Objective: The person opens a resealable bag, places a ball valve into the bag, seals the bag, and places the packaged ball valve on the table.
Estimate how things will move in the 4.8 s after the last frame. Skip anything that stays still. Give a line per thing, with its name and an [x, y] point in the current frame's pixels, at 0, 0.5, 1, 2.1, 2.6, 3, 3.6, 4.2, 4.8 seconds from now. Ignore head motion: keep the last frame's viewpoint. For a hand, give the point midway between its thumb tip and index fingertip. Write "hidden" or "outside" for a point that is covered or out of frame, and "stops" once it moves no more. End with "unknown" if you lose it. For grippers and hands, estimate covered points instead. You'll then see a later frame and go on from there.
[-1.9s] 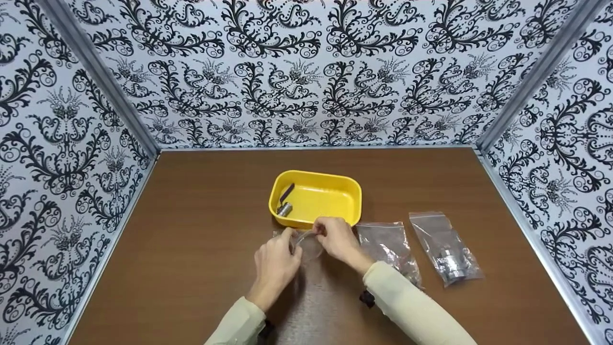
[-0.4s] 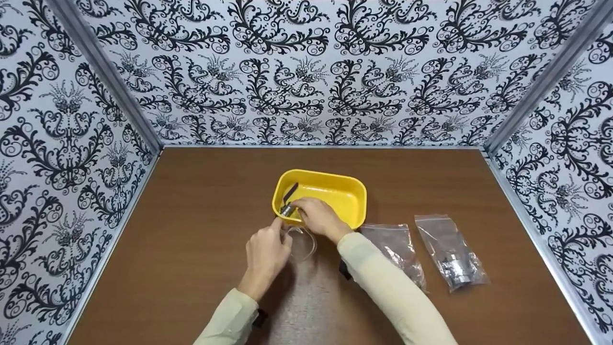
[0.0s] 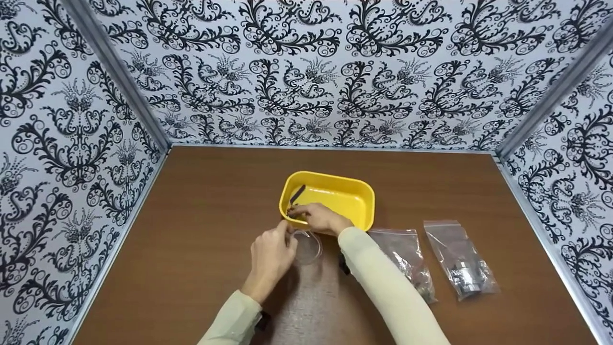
metal ball valve with blue handle: [296, 205] [315, 206] [324, 217] [330, 216] [324, 241] [320, 249] hidden hidden hidden
clear resealable plastic bag: [305, 249] [305, 249] [306, 250] [314, 249] [318, 253] [317, 255] [314, 261] [315, 264] hidden
left hand: [292, 237] [294, 238] [295, 238] [303, 236] [307, 235] [308, 236] [312, 238] stops
right hand: [295, 218] [322, 220] [323, 220] [331, 219] [327, 243] [324, 250] [319, 263] stops

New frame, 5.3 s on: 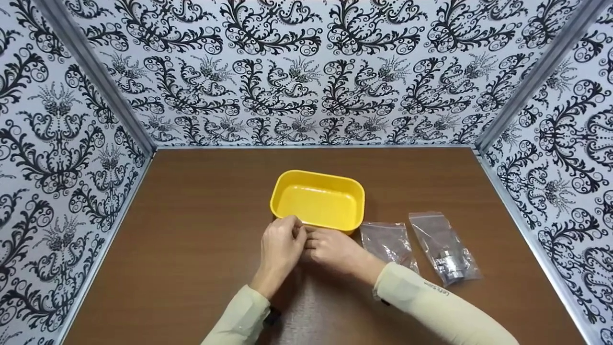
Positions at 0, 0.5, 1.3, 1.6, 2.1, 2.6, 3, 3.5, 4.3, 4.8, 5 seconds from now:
metal ball valve with blue handle: hidden hidden [313, 253] [312, 247] [319, 250] [327, 249] [331, 247] [321, 246] [315, 249] stops
clear resealable plastic bag: hidden [309, 249] [310, 247] [313, 247] [319, 244] [324, 243] [328, 241] [324, 242] [317, 246] stops
left hand: [303, 231] [303, 226] [298, 222] [300, 221] [300, 219] [304, 232] [306, 233] [314, 231] stops
right hand: [305, 255] [313, 249] [315, 240] [316, 240] [323, 233] [337, 228] [344, 218] [333, 221] [316, 232] stops

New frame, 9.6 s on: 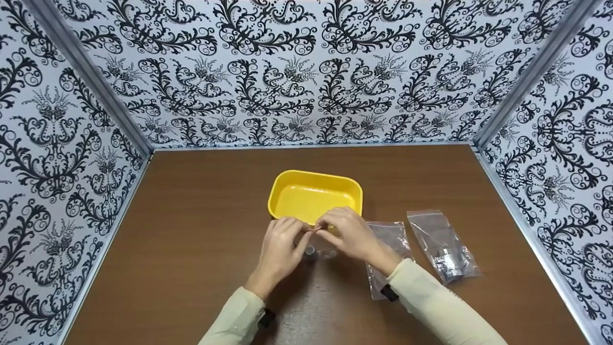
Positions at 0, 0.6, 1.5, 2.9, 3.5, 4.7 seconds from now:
left hand: [313, 233] [315, 230] [314, 232] [325, 230] [325, 230] [312, 229]
right hand: [318, 233] [322, 229] [325, 230] [329, 230] stops

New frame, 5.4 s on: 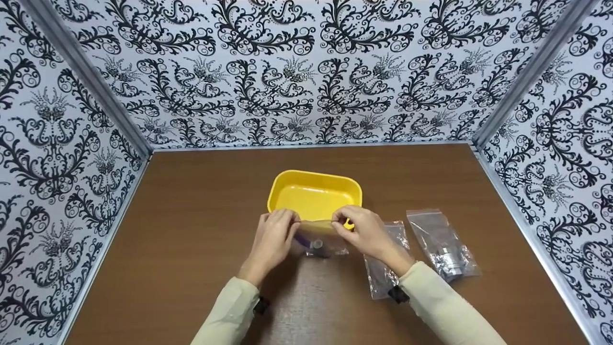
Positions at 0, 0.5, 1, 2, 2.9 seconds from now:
metal ball valve with blue handle: [314, 245] [316, 246] [315, 245] [314, 279] [314, 286]
clear resealable plastic bag: [319, 240] [319, 239] [317, 238] [316, 262] [319, 274]
left hand: [300, 225] [294, 226] [292, 226] [274, 224] [274, 226]
right hand: [335, 227] [337, 225] [334, 229] [324, 262] [333, 269]

